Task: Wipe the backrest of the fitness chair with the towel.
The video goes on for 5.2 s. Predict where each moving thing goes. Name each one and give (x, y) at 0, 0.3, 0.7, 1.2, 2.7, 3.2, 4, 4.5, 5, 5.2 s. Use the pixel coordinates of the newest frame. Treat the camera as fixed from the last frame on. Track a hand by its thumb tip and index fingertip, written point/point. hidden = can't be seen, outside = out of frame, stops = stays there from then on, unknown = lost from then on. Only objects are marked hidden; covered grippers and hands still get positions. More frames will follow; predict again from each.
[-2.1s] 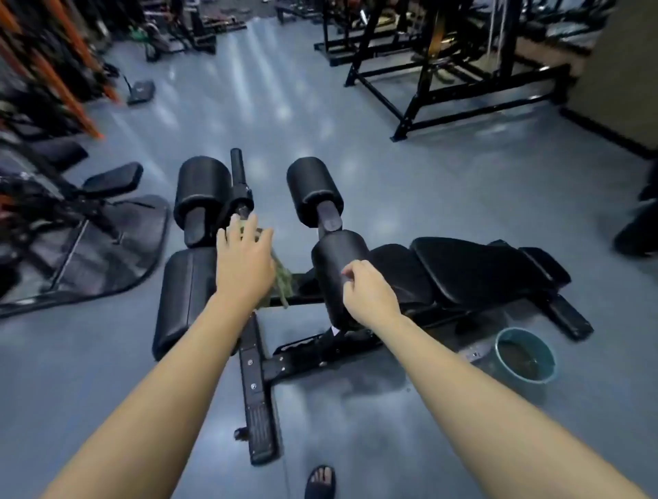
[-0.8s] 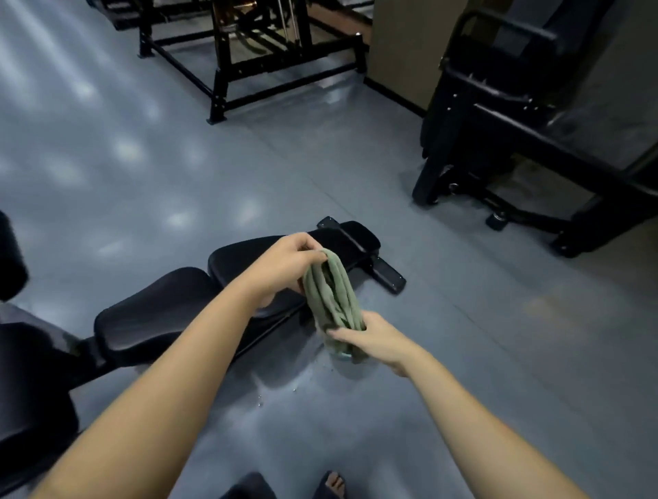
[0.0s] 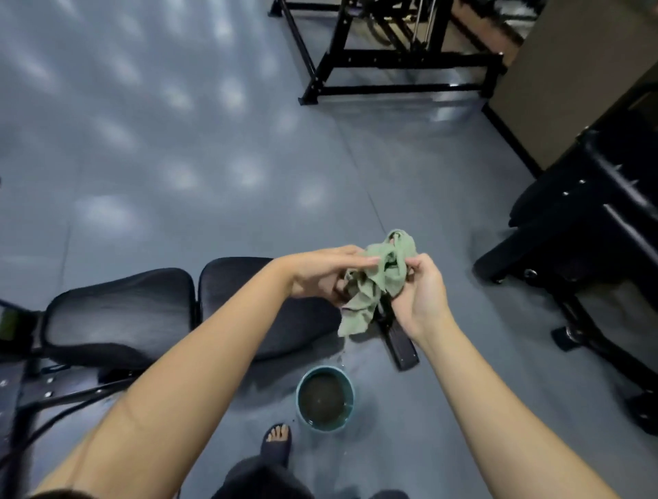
light green towel: (376, 278) (422, 246) (453, 205) (400, 178) (165, 258) (134, 269) (150, 267) (164, 265) stops
left hand: (377, 264)/(376, 271) (414, 249)/(412, 239) (426, 209)/(425, 210) (309, 254)/(309, 259) (133, 327)/(111, 356) stops
right hand: (399, 264)/(378, 251) (418, 263)/(412, 231) (454, 220)/(456, 200) (403, 181)/(393, 177) (157, 267)/(167, 256) (124, 271)/(141, 268) (142, 271)/(154, 268) (158, 267)/(167, 267) stops

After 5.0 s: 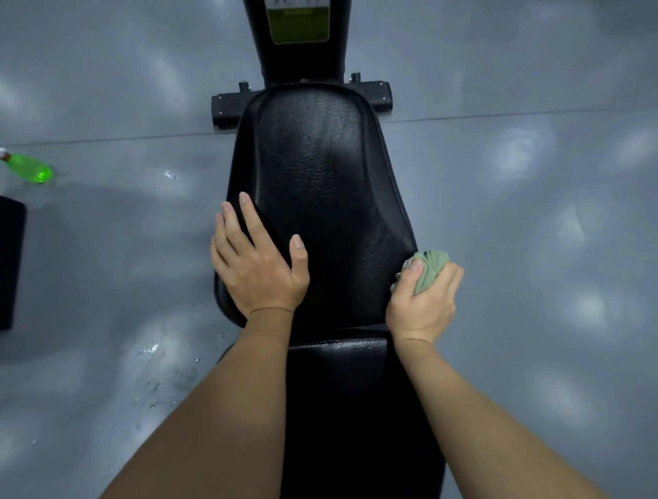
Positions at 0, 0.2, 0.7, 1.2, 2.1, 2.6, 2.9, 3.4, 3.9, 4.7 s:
light green towel: (428, 269) (425, 269) (427, 269) (424, 268) (432, 228) (423, 216) (419, 218) (427, 236) (415, 190) (401, 272)
left hand: (286, 230)/(238, 200) (286, 231)/(238, 202) (286, 231)/(237, 202) (286, 231)/(238, 202) (287, 233)/(237, 202) (286, 233)/(238, 203) (299, 234)/(245, 203) (218, 221)/(223, 239) (216, 223)/(225, 243) (215, 225)/(226, 244)
right hand: (420, 261)/(427, 271) (418, 262)/(427, 271) (415, 260)/(425, 273) (417, 259)/(426, 270) (424, 215)/(424, 239) (421, 208)/(423, 229) (419, 204)/(421, 223) (421, 225)/(421, 242) (407, 177)/(410, 198) (392, 264)/(406, 282)

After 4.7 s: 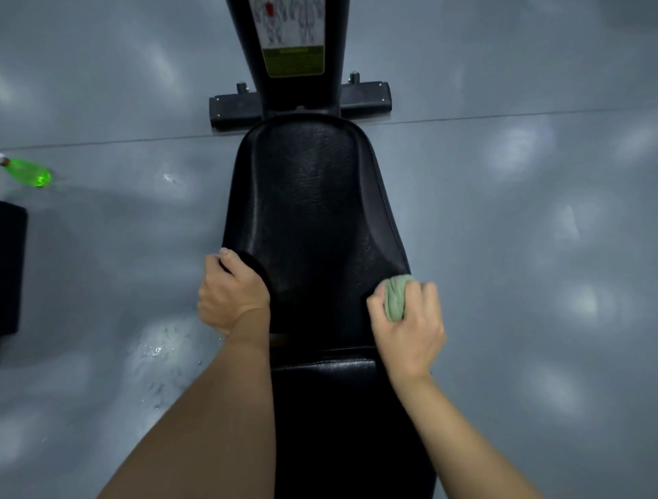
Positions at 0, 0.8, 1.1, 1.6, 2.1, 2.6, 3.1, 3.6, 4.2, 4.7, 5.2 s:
light green towel: (396, 296) (401, 221) (406, 274) (406, 216) (389, 173) (389, 152) (401, 209) (401, 255) (384, 296) (387, 238) (385, 183)
right hand: (387, 289)/(400, 305) (392, 209)/(400, 226) (395, 265)/(405, 282) (395, 204)/(399, 221) (381, 162)/(391, 184) (382, 142)/(388, 160) (395, 196)/(400, 214) (390, 242)/(400, 259) (378, 284)/(393, 304) (383, 227)/(394, 244) (373, 171)/(390, 189)

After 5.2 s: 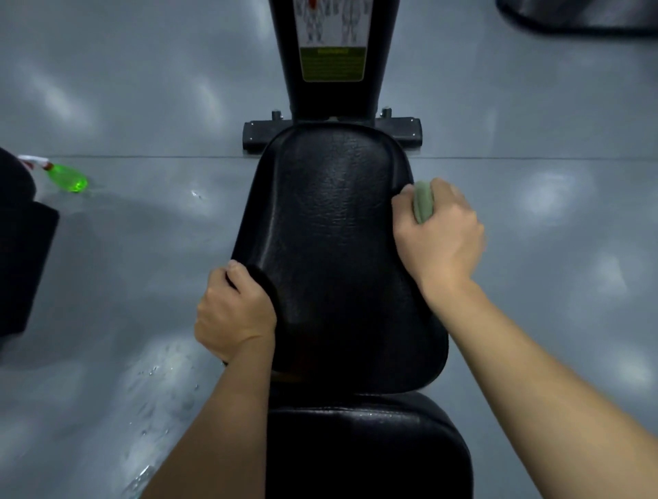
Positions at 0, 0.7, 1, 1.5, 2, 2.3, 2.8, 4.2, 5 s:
light green towel: (423, 202) (431, 265) (443, 203) (426, 344) (410, 369) (402, 286) (381, 364) hidden hidden
left hand: (223, 268)/(238, 283) (230, 258)/(233, 274) (228, 258)/(231, 272) (237, 306)/(227, 288) (250, 370)/(195, 337) (252, 358)/(220, 339) (257, 372)/(224, 358) (254, 285)/(232, 273) (253, 269)/(236, 264)
right hand: (410, 187)/(427, 209) (422, 249)/(433, 268) (429, 201)/(434, 210) (418, 354)/(435, 335) (399, 378)/(423, 361) (401, 297)/(417, 281) (377, 372)/(400, 359) (375, 363)/(392, 364) (364, 106)/(374, 112)

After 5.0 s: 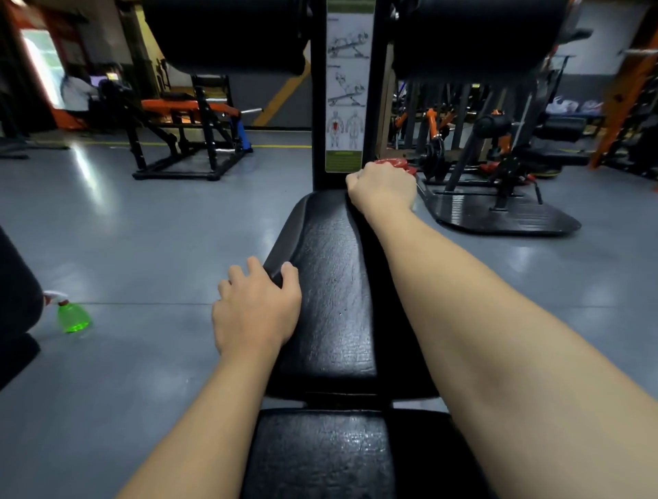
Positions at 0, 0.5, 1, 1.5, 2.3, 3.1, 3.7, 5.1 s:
light green towel: hidden (380, 274) (375, 246) (360, 176) (379, 327) (358, 219) (364, 339) (338, 369)
left hand: (282, 264)/(261, 279) (284, 264)/(257, 277) (282, 264)/(255, 276) (279, 265)/(260, 281) (276, 267)/(253, 280) (274, 265)/(258, 281) (272, 266)/(252, 278) (265, 269)/(253, 280)
right hand: (363, 172)/(368, 184) (376, 271)/(390, 279) (378, 244)/(388, 254) (362, 176)/(367, 189) (378, 329)/(399, 346) (356, 216)/(366, 222) (357, 336)/(384, 349) (325, 362)/(353, 377)

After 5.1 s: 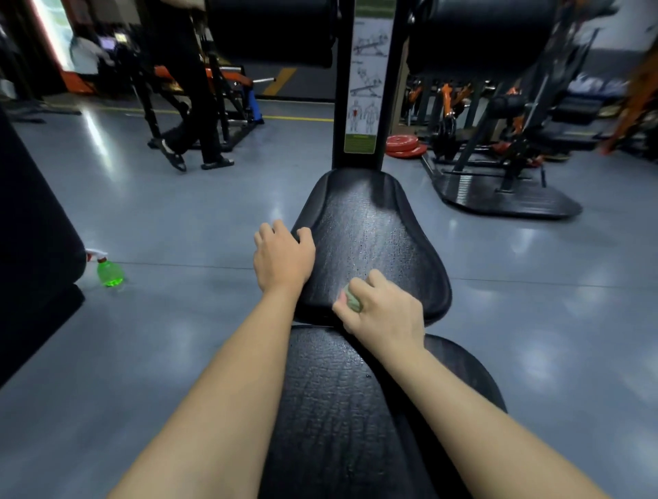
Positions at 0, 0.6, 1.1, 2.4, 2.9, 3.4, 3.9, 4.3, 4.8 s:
light green towel: (353, 300) (356, 159) (355, 203) (355, 297) (350, 211) (344, 154) (346, 288) (343, 205) (338, 163)
right hand: (343, 295)/(363, 306) (344, 166)/(365, 158) (351, 198)/(362, 211) (346, 297)/(362, 307) (347, 204)/(356, 208) (341, 152)/(351, 158) (339, 290)/(354, 297) (339, 200)/(348, 207) (336, 163)/(345, 172)

